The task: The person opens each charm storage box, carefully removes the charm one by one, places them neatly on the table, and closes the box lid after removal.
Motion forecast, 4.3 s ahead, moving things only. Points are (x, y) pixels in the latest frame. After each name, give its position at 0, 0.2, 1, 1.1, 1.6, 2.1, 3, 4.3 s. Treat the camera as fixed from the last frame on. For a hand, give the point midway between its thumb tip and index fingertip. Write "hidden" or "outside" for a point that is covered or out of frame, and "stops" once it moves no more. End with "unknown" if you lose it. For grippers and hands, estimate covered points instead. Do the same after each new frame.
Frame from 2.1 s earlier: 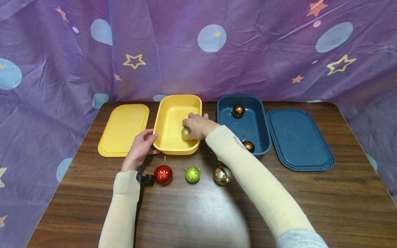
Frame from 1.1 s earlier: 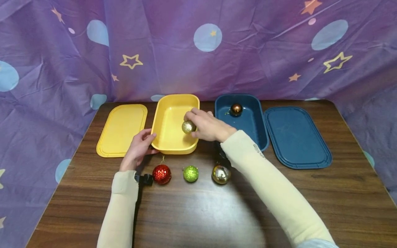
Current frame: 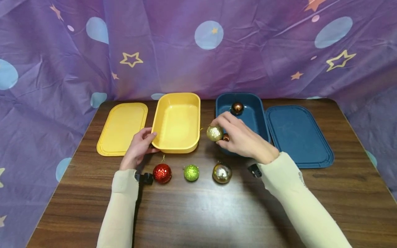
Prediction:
gold glitter ball ornament: (215, 132) (220, 135) (241, 149) (245, 151) (254, 165) (257, 170) (254, 176) (253, 175)
right hand: (220, 134) (224, 137) (246, 151) (249, 153) (258, 167) (261, 170) (259, 176) (254, 170)

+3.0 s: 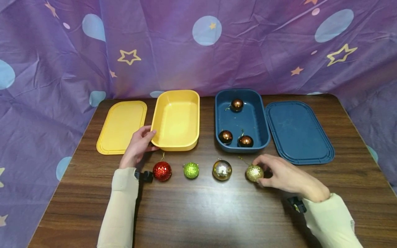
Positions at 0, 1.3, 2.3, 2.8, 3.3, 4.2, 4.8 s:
left hand: (162, 128) (162, 128) (157, 127) (160, 105) (199, 92) (244, 96) (246, 105)
right hand: (259, 173) (254, 167) (270, 130) (269, 134) stops

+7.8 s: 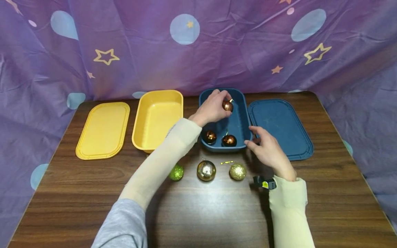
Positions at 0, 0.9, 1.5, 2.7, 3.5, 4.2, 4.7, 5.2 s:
shiny bronze ball ornament: (227, 106) (221, 101) (211, 110) (179, 146) (171, 174) (160, 191) (166, 199) (171, 201)
left hand: (236, 107) (232, 101) (220, 111) (186, 146) (178, 175) (167, 190) (173, 198) (177, 198)

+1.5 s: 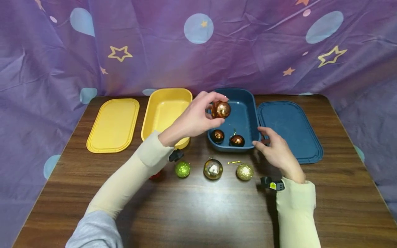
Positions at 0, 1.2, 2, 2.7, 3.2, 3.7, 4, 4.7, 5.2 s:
shiny bronze ball ornament: (221, 110) (188, 144) (179, 171) (168, 187) (174, 196) (178, 198) (178, 198) (185, 194) (187, 196)
left hand: (231, 111) (196, 145) (186, 173) (175, 187) (180, 195) (185, 195) (185, 196) (188, 192) (191, 191)

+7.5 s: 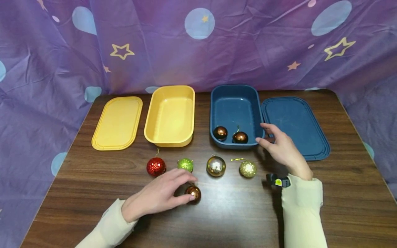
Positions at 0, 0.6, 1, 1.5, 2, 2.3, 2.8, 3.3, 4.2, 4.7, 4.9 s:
shiny bronze ball ornament: (220, 133) (220, 133) (220, 133) (220, 133) (220, 133) (221, 133) (222, 133) (222, 133) (221, 120) (218, 119) (218, 120)
left hand: (201, 188) (201, 166) (212, 153) (223, 135) (229, 129) (232, 129) (232, 131) (231, 132) (231, 119) (226, 120) (225, 121)

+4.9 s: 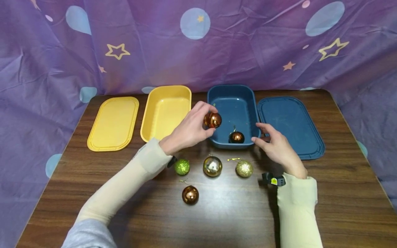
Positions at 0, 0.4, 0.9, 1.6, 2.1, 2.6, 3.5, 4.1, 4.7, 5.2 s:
shiny bronze ball ornament: (214, 121) (212, 122) (213, 128) (209, 137) (205, 147) (206, 164) (212, 185) (215, 194) (215, 198) (217, 202)
left hand: (221, 121) (218, 124) (220, 129) (215, 138) (213, 149) (213, 164) (218, 185) (221, 193) (222, 197) (223, 201)

